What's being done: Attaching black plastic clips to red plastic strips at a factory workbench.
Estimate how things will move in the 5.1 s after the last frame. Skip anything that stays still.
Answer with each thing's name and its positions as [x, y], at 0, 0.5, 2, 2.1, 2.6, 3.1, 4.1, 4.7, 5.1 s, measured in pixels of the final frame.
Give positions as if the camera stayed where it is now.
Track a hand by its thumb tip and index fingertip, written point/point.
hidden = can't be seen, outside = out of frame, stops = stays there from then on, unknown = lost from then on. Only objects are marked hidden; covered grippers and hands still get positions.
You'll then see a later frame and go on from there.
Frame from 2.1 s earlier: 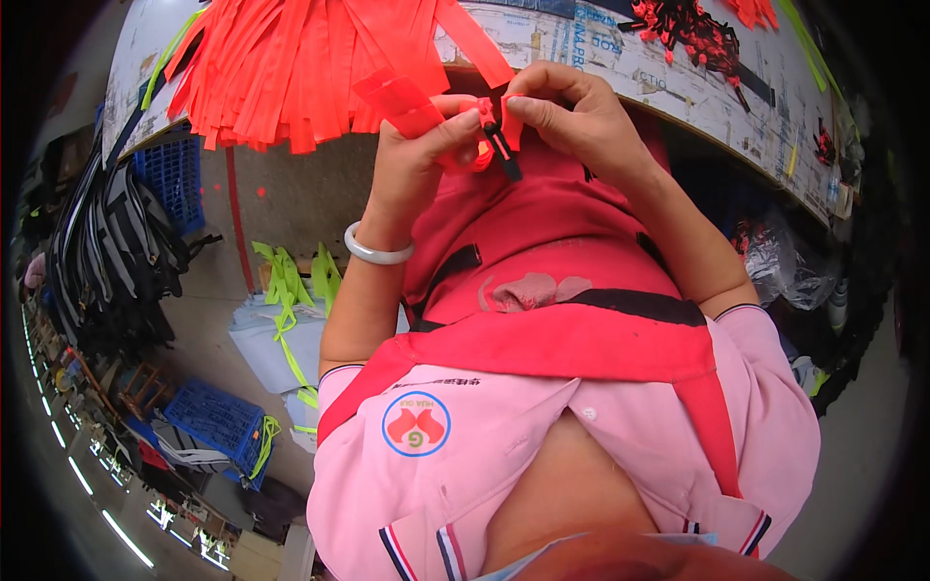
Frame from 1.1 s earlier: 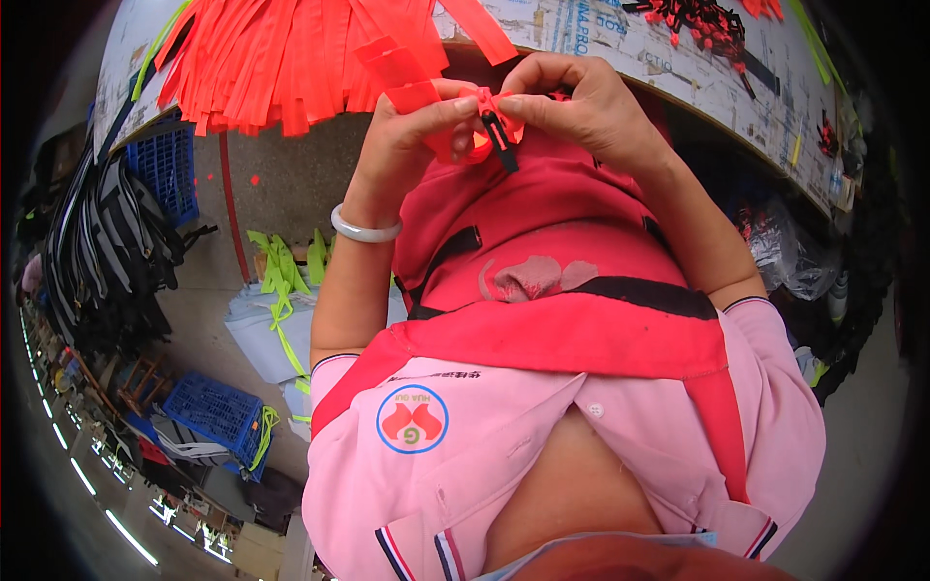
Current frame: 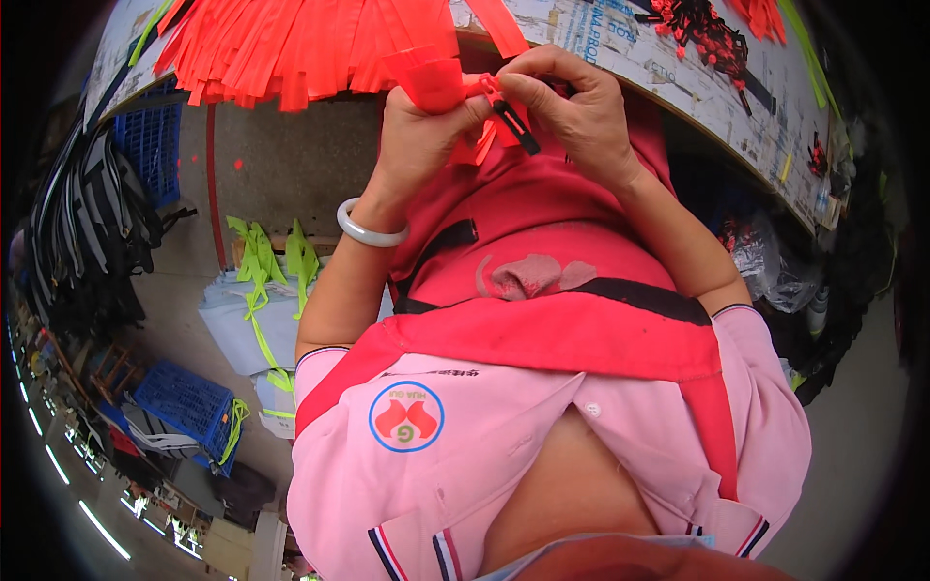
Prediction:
bunch of red strips: [432, 83] [442, 110] [466, 109] [465, 107] [432, 93] [431, 118] [447, 114] [445, 114] [421, 92]
black clip with red tip: [513, 122] [503, 143] [505, 150] [500, 146] [508, 134] [474, 157] [531, 152] [476, 161] [469, 140]
red strip: [484, 141] [481, 146] hidden hidden [489, 132] [487, 154] [523, 130] [491, 168] [498, 137]
left hand: [487, 101]/[492, 86] [495, 114]/[499, 99] [504, 117]/[512, 107] [502, 116]/[510, 106] [492, 96]/[493, 98] [478, 114]/[475, 110] [506, 133]/[498, 133] [485, 117]/[478, 127] [471, 101]/[477, 100]
right hand: [508, 86]/[504, 72] [498, 116]/[503, 94] [508, 116]/[515, 97] [506, 116]/[511, 95] [513, 111]/[518, 96] [489, 134]/[497, 118] outside/[532, 4] [489, 141]/[491, 138] [493, 104]/[495, 116]

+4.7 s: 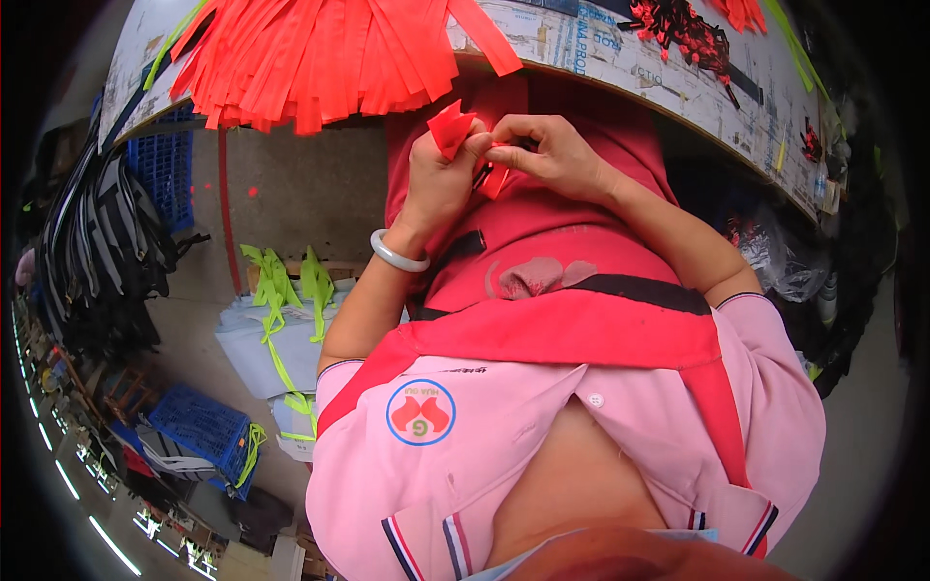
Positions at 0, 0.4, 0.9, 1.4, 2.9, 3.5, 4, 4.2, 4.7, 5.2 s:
bunch of red strips: [449, 132] [426, 112] [428, 117] [420, 110] [431, 93] [461, 98] [426, 103] [418, 80] [428, 92] [470, 114]
black clip with red tip: [481, 174] [473, 155] [491, 161] [464, 169] hidden hidden hidden hidden hidden hidden
red strip: [496, 180] [499, 150] [512, 152] [492, 162] hidden hidden hidden hidden hidden hidden
red strip: hidden hidden hidden hidden hidden hidden [494, 73] [492, 102] [488, 131] [497, 147]
left hand: [486, 133]/[481, 142] [472, 118]/[478, 117] [486, 127]/[488, 118] [475, 119]/[477, 123] [479, 107]/[478, 103] [498, 126]/[498, 124] [428, 74]/[457, 70] [470, 85]/[472, 70] [479, 97]/[480, 93] [500, 101]/[495, 104]
right hand: [491, 155]/[494, 152] [492, 119]/[495, 131] [490, 112]/[501, 122] [482, 140]/[487, 135] [458, 98]/[449, 91] [483, 116]/[480, 105] [511, 37]/[498, 33] [490, 75]/[480, 71] [500, 89]/[499, 87] [499, 114]/[503, 128]

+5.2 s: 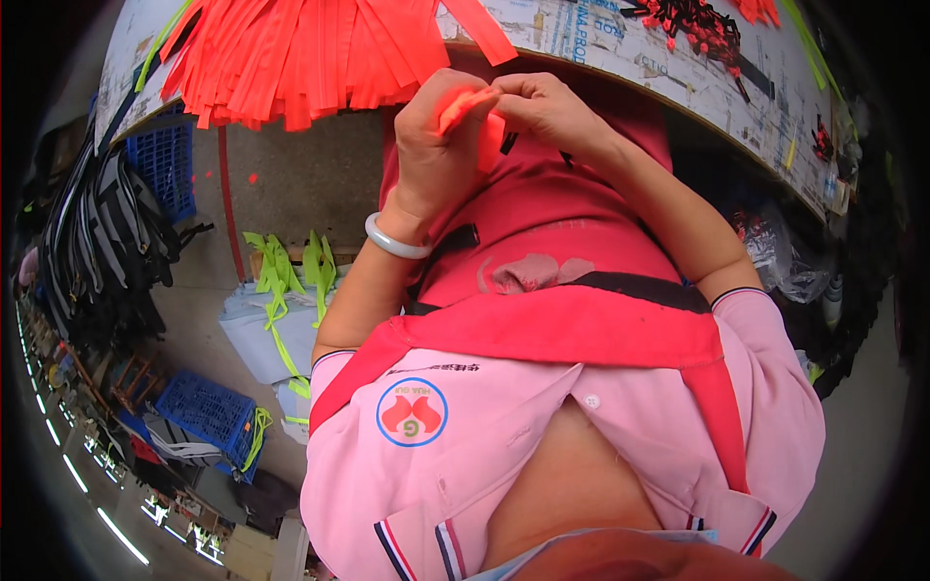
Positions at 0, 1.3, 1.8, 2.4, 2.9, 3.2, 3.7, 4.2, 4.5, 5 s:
bunch of red strips: [459, 109] [421, 101] [426, 103] [428, 100] [405, 97] [393, 90] [396, 94] [397, 94] [415, 103] [439, 109]
black clip with red tip: [507, 142] [494, 117] [502, 103] [479, 114] [468, 129] [466, 133] [472, 145] [480, 139] [491, 125] [496, 141]
red strip: [490, 142] [467, 163] [478, 156] [473, 157] [468, 155] [496, 129] [495, 139] [502, 134] [476, 142] [477, 144]
left hand: [491, 96]/[486, 98] [478, 116]/[488, 107] [478, 115]/[486, 100] [474, 111]/[479, 99] [457, 95]/[465, 80] [451, 96]/[462, 90] [455, 105]/[467, 101] [459, 104]/[472, 100] [469, 112]/[476, 107] [479, 125]/[486, 114]
right hand: [493, 107]/[497, 121] [507, 104]/[494, 95] [504, 101]/[491, 94] [493, 108]/[477, 98] [493, 105]/[482, 108] [500, 95]/[490, 98] [492, 114]/[494, 119] [487, 114]/[492, 114] [488, 99]/[484, 94] [485, 120]/[482, 105]

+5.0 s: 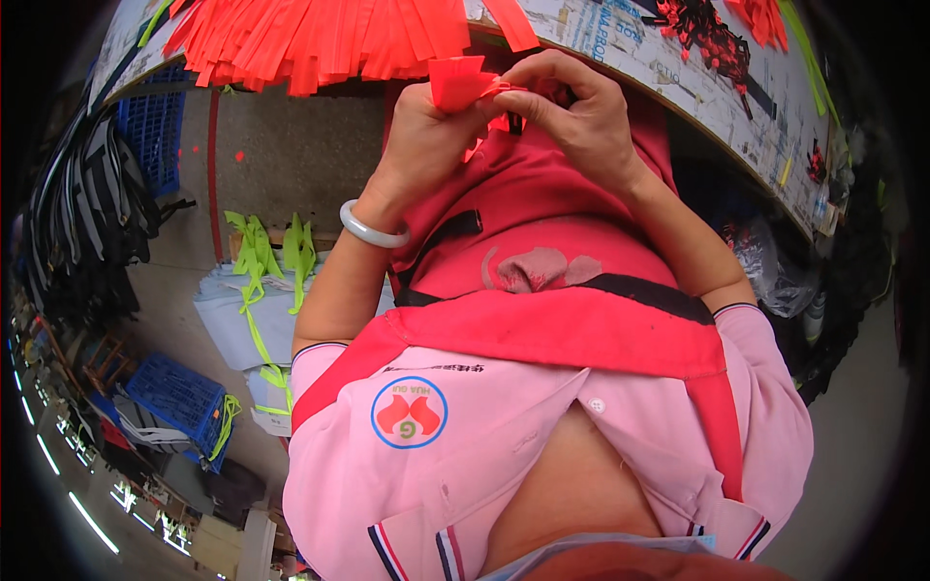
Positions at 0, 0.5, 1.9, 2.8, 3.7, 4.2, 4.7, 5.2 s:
bunch of red strips: [458, 84] [460, 93] [385, 86] [451, 49] [512, 114] [527, 85] [530, 87] [487, 79]
black clip with red tip: hidden hidden hidden hidden hidden [581, 98] [581, 93] [543, 68]
red strip: [497, 122] [499, 99] outside [493, 15] stops
red strip: hidden hidden hidden [517, 70] [522, 121] [524, 148] [523, 153] [507, 140]
left hand: [497, 105]/[505, 95] [501, 111]/[508, 97] [437, 78]/[443, 75] [499, 64]/[514, 61] [523, 93]/[529, 81] [558, 111]/[562, 101] [560, 114]/[563, 103] [519, 98]/[523, 80]
right hand: [508, 99]/[505, 84] [503, 104]/[506, 88] outside [550, 43]/[541, 52] [516, 89]/[508, 88] [558, 23]/[543, 39] [564, 12]/[546, 29] [517, 96]/[516, 88]

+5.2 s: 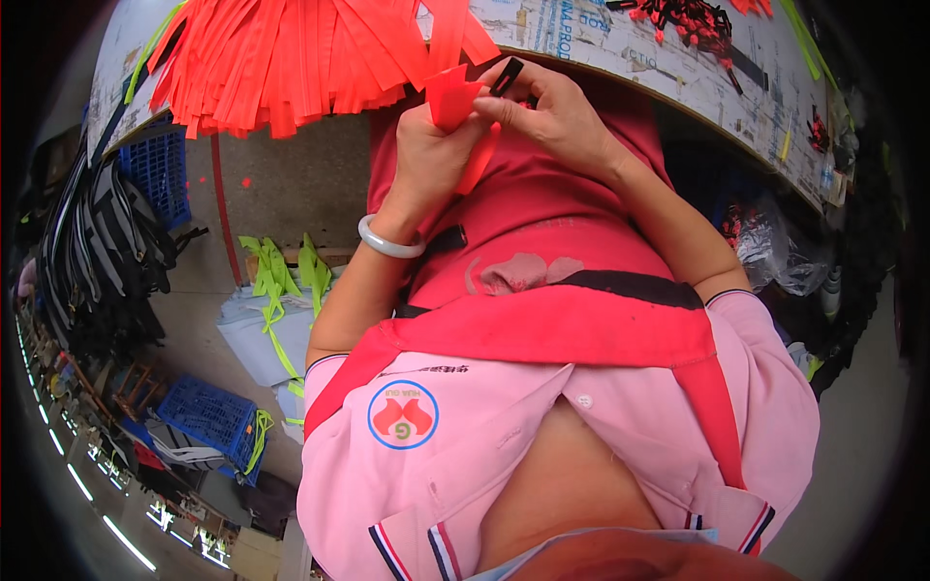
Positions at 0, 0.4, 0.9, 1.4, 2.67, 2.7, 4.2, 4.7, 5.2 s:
bunch of red strips: [452, 99] [424, 90] [447, 96] [419, 94] [401, 123] [401, 124] [404, 120] [417, 124] [421, 122]
black clip with red tip: [504, 78] [530, 43] [504, 59] [482, 141] [412, 107] [412, 108] hidden hidden hidden
left hand: [486, 113]/[488, 93] [479, 106]/[485, 94] [487, 108]/[494, 103] [468, 107]/[475, 95] [446, 118]/[460, 120] [445, 119]/[460, 123] [465, 134]/[472, 105] [458, 132]/[466, 120] [469, 138]/[479, 113]
right hand: [480, 113]/[481, 103] [510, 70]/[494, 75] [495, 91]/[490, 100] [488, 141]/[470, 109] [483, 127]/[491, 130] [483, 127]/[491, 130] [472, 132]/[471, 111] [469, 141]/[461, 121] [474, 134]/[472, 110]

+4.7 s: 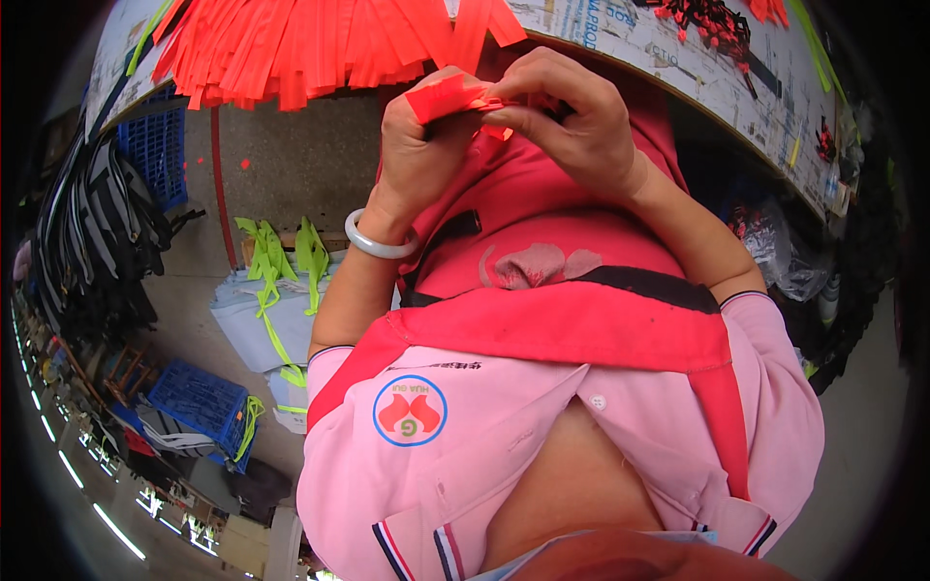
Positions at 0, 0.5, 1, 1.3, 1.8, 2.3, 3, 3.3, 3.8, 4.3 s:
bunch of red strips: [442, 99] [447, 96] [473, 91] [500, 181] [466, 88] [448, 85] [445, 73] [451, 72] [423, 45] [477, 77]
black clip with red tip: hidden hidden hidden [571, 195] [492, 130] [536, 129] [528, 129] [495, 140] [492, 113] [532, 125]
red strip: [497, 129] [505, 125] [515, 121] [572, 140] [521, 96] [509, 87] [506, 105] [489, 118] [460, 140] [514, 80]
left hand: [484, 110]/[495, 98] [496, 117]/[511, 92] [515, 103]/[521, 90] [553, 173]/[574, 120] [520, 103]/[527, 89] [514, 96]/[521, 82] [503, 95]/[507, 82] [512, 89]/[514, 89] [492, 73]/[491, 67] [518, 104]/[516, 97]
right hand: [498, 119]/[492, 97] [505, 112]/[504, 88] [518, 101]/[523, 84] [591, 146]/[582, 122] [527, 96]/[526, 86] [519, 93]/[525, 82] [515, 93]/[525, 84] [498, 114]/[506, 100] [509, 68]/[506, 79] [522, 15]/[514, 33]

